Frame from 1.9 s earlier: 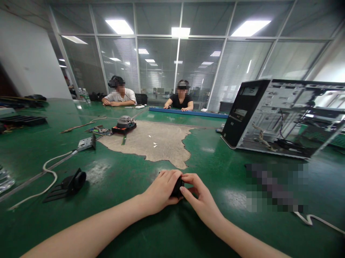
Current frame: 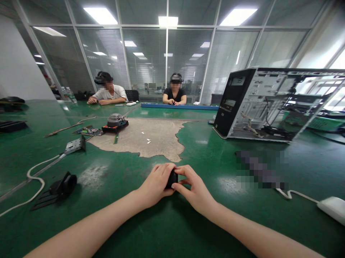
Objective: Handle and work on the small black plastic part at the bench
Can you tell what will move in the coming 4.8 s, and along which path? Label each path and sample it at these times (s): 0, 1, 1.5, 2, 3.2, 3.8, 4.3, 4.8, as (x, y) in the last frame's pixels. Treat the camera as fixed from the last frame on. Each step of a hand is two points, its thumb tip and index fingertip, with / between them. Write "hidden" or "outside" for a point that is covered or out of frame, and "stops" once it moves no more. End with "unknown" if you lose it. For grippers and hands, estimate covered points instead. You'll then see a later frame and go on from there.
right hand: (174, 186)/(173, 176) (174, 178)/(174, 174) (174, 176)/(175, 173) (175, 175)/(175, 174) (174, 176)/(174, 172) stops

